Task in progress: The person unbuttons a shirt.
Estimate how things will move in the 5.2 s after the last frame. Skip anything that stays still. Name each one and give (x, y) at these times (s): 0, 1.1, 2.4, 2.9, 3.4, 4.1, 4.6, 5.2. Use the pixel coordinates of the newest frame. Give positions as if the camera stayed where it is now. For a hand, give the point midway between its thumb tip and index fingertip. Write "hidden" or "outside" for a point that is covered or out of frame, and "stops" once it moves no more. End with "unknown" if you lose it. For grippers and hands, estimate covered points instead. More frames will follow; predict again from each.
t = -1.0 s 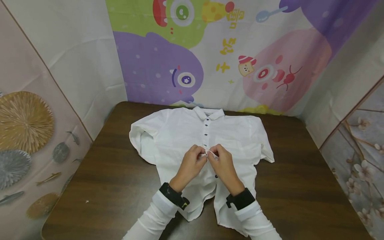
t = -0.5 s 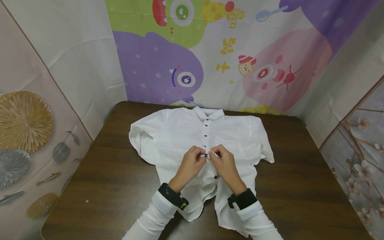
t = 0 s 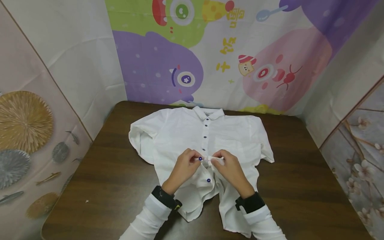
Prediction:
white button-up shirt: (204, 151) (203, 155) (203, 159) (205, 161) stops
left hand: (198, 158) (196, 179) (200, 180) (201, 159) (206, 149) stops
right hand: (210, 157) (215, 158) (200, 164) (207, 153) (210, 146) (211, 145) (212, 144) (215, 146)

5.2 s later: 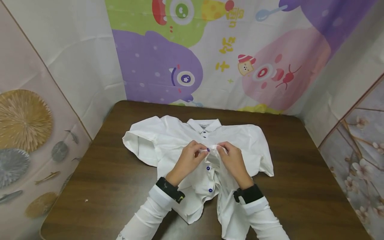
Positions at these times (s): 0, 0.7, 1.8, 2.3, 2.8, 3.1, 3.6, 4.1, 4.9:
left hand: (205, 150) (197, 161) (198, 173) (197, 179) (196, 175) (198, 158) (207, 139) (208, 140) (208, 145)
right hand: (215, 145) (212, 185) (222, 173) (203, 161) (205, 158) (206, 151) (210, 139) (212, 136) (210, 140)

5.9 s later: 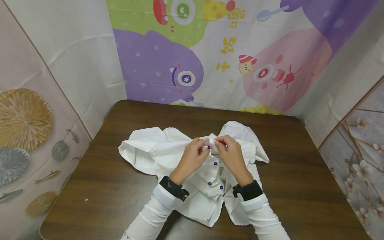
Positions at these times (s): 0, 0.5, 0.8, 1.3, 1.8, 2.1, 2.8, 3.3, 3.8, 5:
left hand: (206, 147) (201, 154) (198, 163) (195, 177) (195, 181) (196, 182) (197, 173) (202, 146) stops
right hand: (213, 140) (219, 145) (220, 155) (220, 176) (210, 166) (199, 165) (207, 158) (207, 145) stops

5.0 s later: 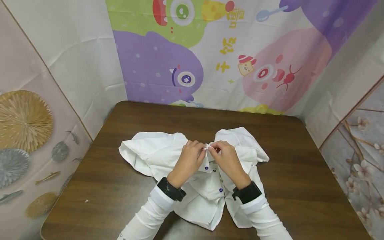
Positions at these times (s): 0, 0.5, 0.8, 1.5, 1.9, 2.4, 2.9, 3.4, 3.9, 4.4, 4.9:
left hand: (203, 147) (202, 149) (200, 150) (194, 170) (194, 175) (194, 176) (194, 174) (196, 156) (206, 144) (204, 145) (203, 148)
right hand: (207, 146) (209, 147) (209, 148) (216, 174) (205, 169) (202, 168) (206, 167) (208, 152) (210, 145) stops

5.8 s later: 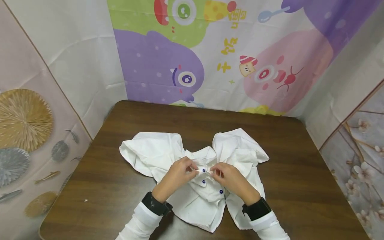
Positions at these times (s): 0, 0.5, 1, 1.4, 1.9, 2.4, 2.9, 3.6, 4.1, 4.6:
white button-up shirt: (204, 178) (204, 177) (204, 175) (203, 175) (203, 175) (203, 172) (205, 161) (208, 152) (205, 158) (205, 159)
left hand: (195, 169) (195, 164) (199, 156) (189, 164) (185, 153) (182, 133) (184, 111) (186, 93) (189, 107) (169, 128)
right hand: (209, 170) (212, 149) (202, 148) (207, 155) (209, 155) (214, 142) (234, 110) (238, 94) (222, 112) (248, 133)

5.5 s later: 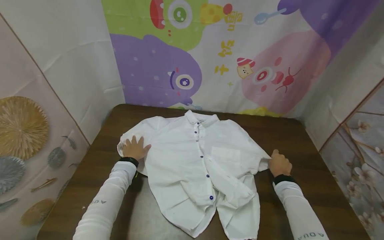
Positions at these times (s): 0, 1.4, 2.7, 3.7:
left hand: (147, 140) (151, 179) (145, 171) (201, 159)
right hand: (267, 156) (252, 181) (239, 188) (244, 186)

